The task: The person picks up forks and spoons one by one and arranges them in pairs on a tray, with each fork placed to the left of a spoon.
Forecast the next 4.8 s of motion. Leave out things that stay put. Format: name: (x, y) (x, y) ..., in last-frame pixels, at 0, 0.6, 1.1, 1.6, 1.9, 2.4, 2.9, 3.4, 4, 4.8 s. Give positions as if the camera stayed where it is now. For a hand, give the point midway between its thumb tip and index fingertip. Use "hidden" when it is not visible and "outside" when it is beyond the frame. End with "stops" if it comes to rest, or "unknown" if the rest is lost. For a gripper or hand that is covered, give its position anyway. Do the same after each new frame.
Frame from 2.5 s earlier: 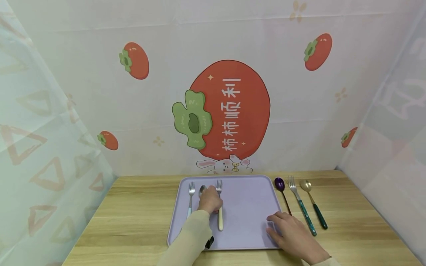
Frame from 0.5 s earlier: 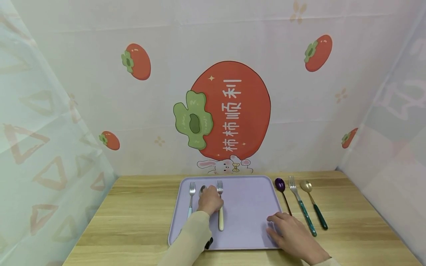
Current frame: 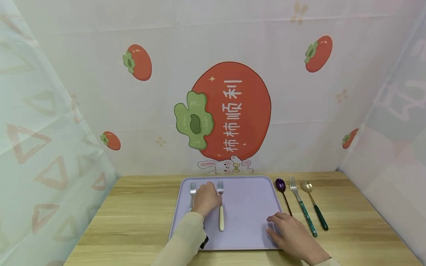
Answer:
left hand: (214, 199) (200, 196) (183, 198) (173, 202) (169, 203) (165, 208) (165, 211) (166, 210) (169, 208) (174, 207)
right hand: (265, 228) (265, 228) (265, 228) (266, 228) (266, 228) (265, 227) (266, 218) (274, 206) (279, 199) (286, 200)

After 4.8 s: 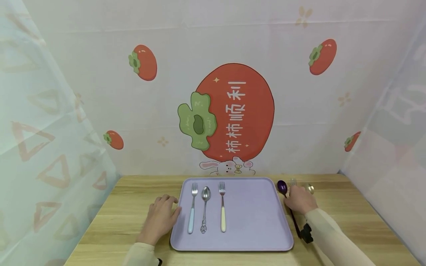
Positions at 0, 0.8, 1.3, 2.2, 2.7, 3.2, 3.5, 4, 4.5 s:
long purple spoon: (291, 208) (292, 208) (292, 208) (292, 207) (293, 203) (289, 197) (284, 196) (270, 197) (258, 198)
right hand: (288, 202) (289, 197) (288, 201) (288, 200) (290, 195) (287, 189) (282, 188) (268, 188) (256, 189)

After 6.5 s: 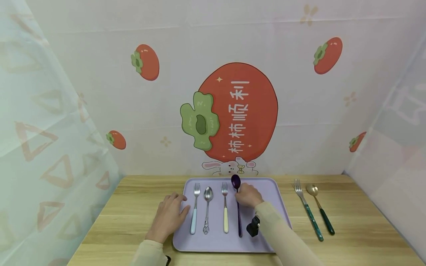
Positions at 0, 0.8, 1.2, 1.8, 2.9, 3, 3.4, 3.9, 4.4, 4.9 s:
right hand: (235, 198) (237, 200) (237, 198) (236, 197) (236, 196) (236, 197) (235, 196) (237, 192) (244, 195) (253, 194)

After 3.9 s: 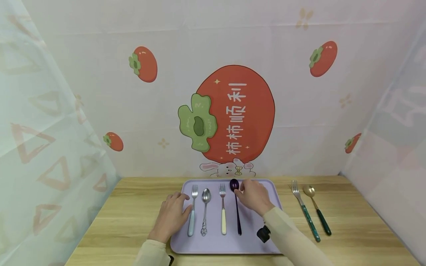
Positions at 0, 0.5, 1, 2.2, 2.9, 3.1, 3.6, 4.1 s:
right hand: (234, 193) (242, 196) (250, 195) (271, 195) (279, 199) (281, 201) (289, 201) (296, 203)

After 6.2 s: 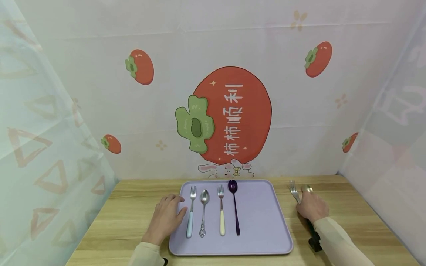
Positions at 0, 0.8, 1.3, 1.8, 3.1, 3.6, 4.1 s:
green-handled fork: (304, 210) (304, 210) (304, 209) (303, 207) (298, 199) (295, 195) (289, 195)
right hand: (301, 206) (301, 208) (301, 206) (300, 203) (294, 197) (289, 193) (282, 192)

